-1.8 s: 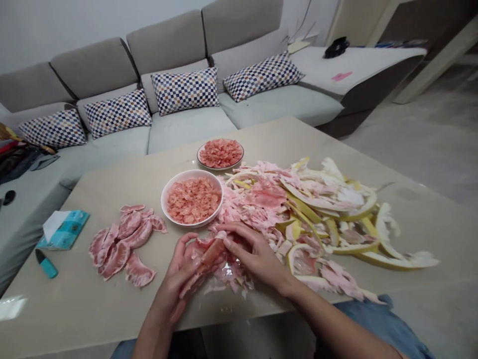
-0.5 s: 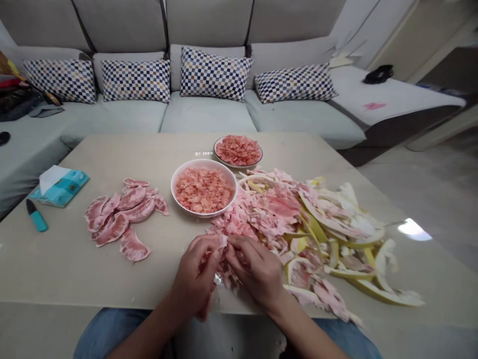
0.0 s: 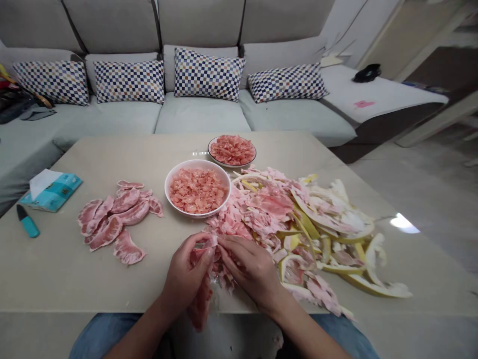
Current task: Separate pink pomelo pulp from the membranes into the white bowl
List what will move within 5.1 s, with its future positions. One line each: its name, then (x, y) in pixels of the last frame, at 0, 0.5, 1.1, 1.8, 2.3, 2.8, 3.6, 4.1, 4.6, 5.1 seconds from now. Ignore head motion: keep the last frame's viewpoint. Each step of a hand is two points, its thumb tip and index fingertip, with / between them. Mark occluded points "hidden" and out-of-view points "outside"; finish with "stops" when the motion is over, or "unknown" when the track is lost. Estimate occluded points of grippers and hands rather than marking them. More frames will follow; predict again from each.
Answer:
pink pomelo segment: (200, 284) (204, 281) (199, 273) (180, 263) (188, 263) (194, 260) (197, 262) (190, 259) (192, 248) (207, 260)
left hand: (211, 249)/(211, 238) (207, 246)/(208, 251) (204, 238)/(200, 245) (190, 232)/(189, 228) (189, 230)/(191, 227) (190, 233)/(188, 238) (194, 237)/(192, 243) (185, 229)/(186, 229) (176, 226)/(176, 221) (202, 260)/(209, 243)
right hand: (225, 248)/(215, 241) (229, 243)/(226, 246) (223, 239)/(223, 242) (240, 227)/(239, 234) (228, 237)/(228, 245) (204, 262)/(199, 259) (203, 265)/(204, 269) (229, 235)/(224, 233) (205, 262)/(201, 245) (217, 262)/(208, 255)

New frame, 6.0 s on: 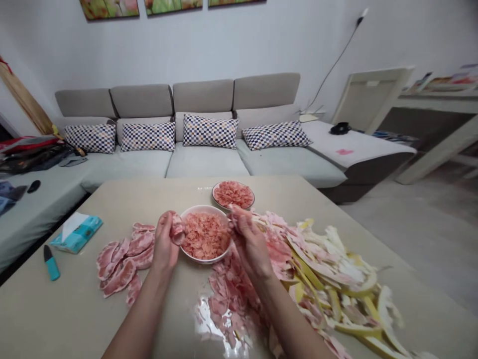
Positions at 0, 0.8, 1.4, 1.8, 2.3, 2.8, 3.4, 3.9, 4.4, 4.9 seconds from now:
pink pomelo segment: (176, 228) (175, 234) (200, 243) (200, 248) (192, 244) (189, 245) (188, 244) stops
left hand: (174, 215)/(177, 215) (177, 232)/(177, 217) (200, 242)/(196, 225) (195, 237)/(195, 242) (201, 244)/(196, 233) (198, 247)/(191, 236) (197, 245)/(192, 238) (194, 243)/(188, 235) (194, 244)/(189, 235) (195, 251)/(187, 233)
right hand: (239, 216)/(231, 208) (174, 307)/(176, 284) (205, 238)/(205, 254) (207, 240)/(210, 256) (201, 242)/(201, 226) (205, 223)/(206, 236) (195, 231)/(194, 236) (201, 227)/(201, 226) (204, 227)/(202, 229) (192, 244)/(189, 239)

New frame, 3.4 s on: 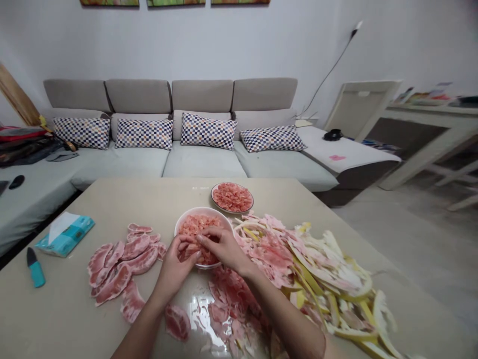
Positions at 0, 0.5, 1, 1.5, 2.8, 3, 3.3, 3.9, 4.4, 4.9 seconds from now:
left hand: (199, 251)/(194, 243) (196, 248)/(190, 239) (196, 250)/(191, 240) (198, 257)/(188, 237) (200, 259)/(193, 246) (199, 258)/(192, 246) (198, 257)/(193, 244) (199, 259)/(193, 245) (192, 249)/(190, 233) (194, 247)/(193, 247)
right hand: (198, 236)/(196, 240) (205, 231)/(204, 230) (207, 231)/(205, 233) (195, 250)/(191, 245) (202, 255)/(199, 247) (205, 248)/(202, 246) (209, 239)/(203, 235) (204, 249)/(200, 250) (205, 241)/(201, 236) (196, 247)/(202, 256)

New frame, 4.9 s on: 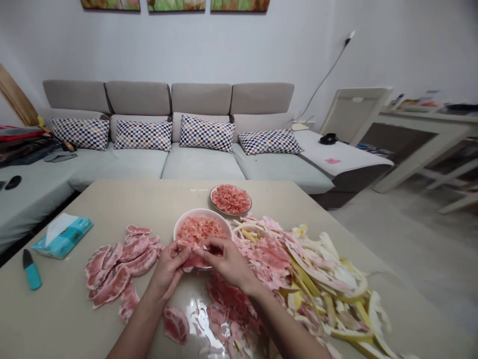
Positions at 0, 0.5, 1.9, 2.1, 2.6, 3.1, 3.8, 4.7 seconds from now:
pink pomelo segment: (191, 257) (182, 250) (193, 259) (193, 257) (194, 257) (191, 255) (190, 252) (186, 250)
left hand: (193, 249)/(192, 248) (176, 239)/(178, 233) (193, 250)/(196, 246) (192, 246)/(194, 242) (196, 249)/(196, 247) (193, 246)/(193, 241) (199, 252)/(197, 243) (195, 249)/(191, 239)
right hand: (195, 248)/(201, 257) (211, 251)/(213, 257) (214, 237)/(210, 243) (211, 244)/(205, 241) (201, 251)/(200, 263) (205, 254)/(205, 237) (206, 234)/(204, 244) (209, 235)/(206, 235)

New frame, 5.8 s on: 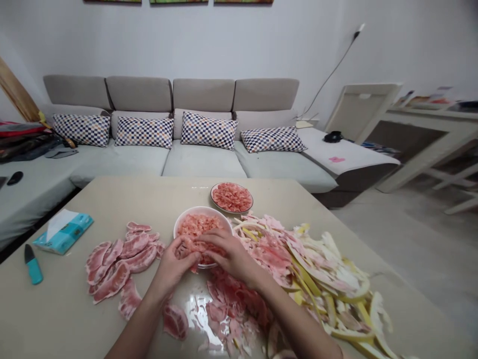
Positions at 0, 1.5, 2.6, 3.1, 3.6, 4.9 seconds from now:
pink pomelo segment: (190, 254) (192, 239) (189, 242) (189, 240) (195, 241) (195, 246)
left hand: (201, 252)/(193, 250) (205, 237)/(196, 236) (200, 237)/(192, 236) (202, 243)/(200, 231) (204, 246)/(204, 233) (208, 253)/(203, 242)
right hand: (205, 250)/(195, 239) (205, 242)/(201, 227) (210, 238)/(204, 239) (221, 234)/(211, 231) (216, 243)/(212, 245) (208, 243)/(206, 244)

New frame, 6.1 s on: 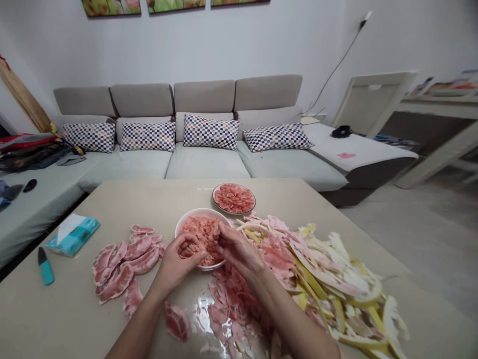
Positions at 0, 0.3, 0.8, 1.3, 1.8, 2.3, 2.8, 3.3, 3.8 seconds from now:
pink pomelo segment: (190, 248) (189, 248) (191, 251) (192, 253) (194, 259) (190, 257) (191, 251) (189, 249) (195, 252)
left hand: (205, 251)/(199, 246) (200, 246)/(196, 242) (196, 242)/(196, 237) (195, 244)/(197, 241) (198, 245)/(199, 249) (194, 244)/(196, 243) (200, 250)/(196, 240) (196, 250)/(193, 239) (201, 256)/(199, 241)
right hand: (218, 225)/(219, 231) (212, 229)/(207, 233) (200, 251)/(197, 240) (204, 242)/(200, 243) (201, 248)/(199, 248) (213, 237)/(205, 234) (205, 249)/(202, 250) (218, 239)/(217, 240) (242, 313)/(226, 301)

